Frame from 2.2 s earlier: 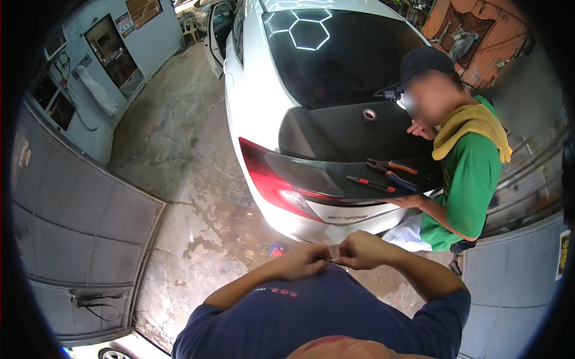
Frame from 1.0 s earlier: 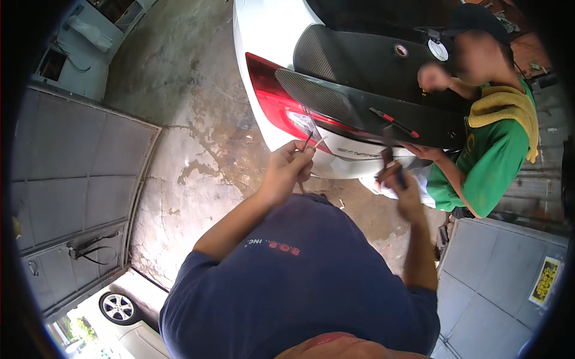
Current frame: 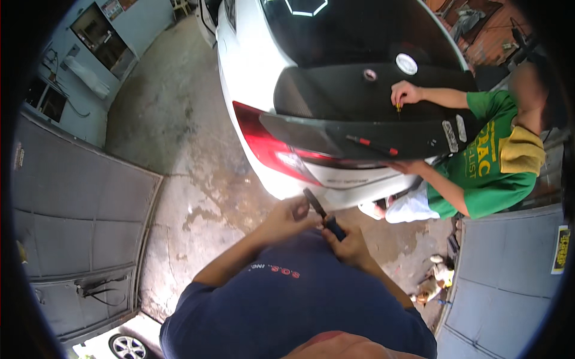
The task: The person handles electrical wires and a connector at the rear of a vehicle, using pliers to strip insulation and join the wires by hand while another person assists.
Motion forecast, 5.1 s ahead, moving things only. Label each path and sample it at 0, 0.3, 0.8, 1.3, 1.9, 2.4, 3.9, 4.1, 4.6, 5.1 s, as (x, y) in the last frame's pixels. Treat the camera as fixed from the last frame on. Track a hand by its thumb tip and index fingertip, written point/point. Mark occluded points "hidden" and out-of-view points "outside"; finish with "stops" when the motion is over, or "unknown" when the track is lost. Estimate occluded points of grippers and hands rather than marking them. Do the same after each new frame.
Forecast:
thin electrical wires: (313, 203) (316, 210) (321, 222) (288, 220) (298, 196) (302, 194) (314, 207) (315, 209) (320, 215) (309, 199)
pliers with blue and orange handles: (324, 216) (327, 221) (331, 230) (398, 137) stops
red and black utility knife: (372, 145) (372, 145) (372, 145) (372, 145) (363, 146) (321, 209) (327, 221) (344, 217) (342, 206) (320, 204)
left hand: (316, 217)/(315, 214) (323, 223)/(324, 216) (316, 222)/(315, 225) (281, 194)/(285, 193) (301, 199)/(304, 203) (305, 199)/(305, 198) (311, 209)/(312, 207) (312, 213)/(314, 211) (314, 216)/(319, 216) (307, 202)/(308, 201)
right hand: (323, 232)/(322, 225) (327, 235)/(324, 242) (334, 247)/(331, 241) (399, 149)/(407, 146) (369, 152)/(369, 144) (315, 211)/(314, 200) (320, 219)/(318, 211) (326, 214)/(328, 204) (331, 206)/(327, 212) (324, 207)/(321, 203)

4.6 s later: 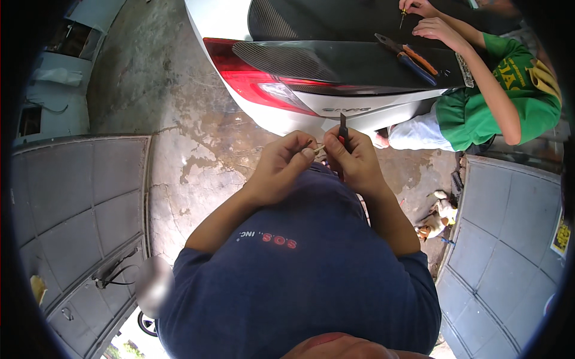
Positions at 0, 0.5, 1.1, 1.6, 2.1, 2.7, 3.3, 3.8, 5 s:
thin electrical wires: (316, 150) (300, 132) (306, 135) (318, 136) (323, 144) (325, 134) (318, 141) (317, 143) (323, 177)
red and black utility knife: (343, 137) (314, 137) (318, 143) (350, 144) (352, 131) (329, 142) hidden hidden hidden
left hand: (309, 153)/(315, 152) (299, 135)/(300, 135) (305, 142)/(304, 137) (310, 137)/(314, 139) (320, 149)/(322, 146) (318, 141)/(319, 135) (316, 144)/(317, 140) (313, 147)/(316, 140) (313, 185)/(317, 180)
right hand: (329, 138)/(325, 146) (320, 140)/(316, 135) (318, 147)/(313, 142) (330, 137)/(333, 131) (334, 129)/(334, 145) (332, 146)/(324, 144) (324, 147)/(319, 146) (321, 150)/(320, 151) (330, 191)/(331, 189)

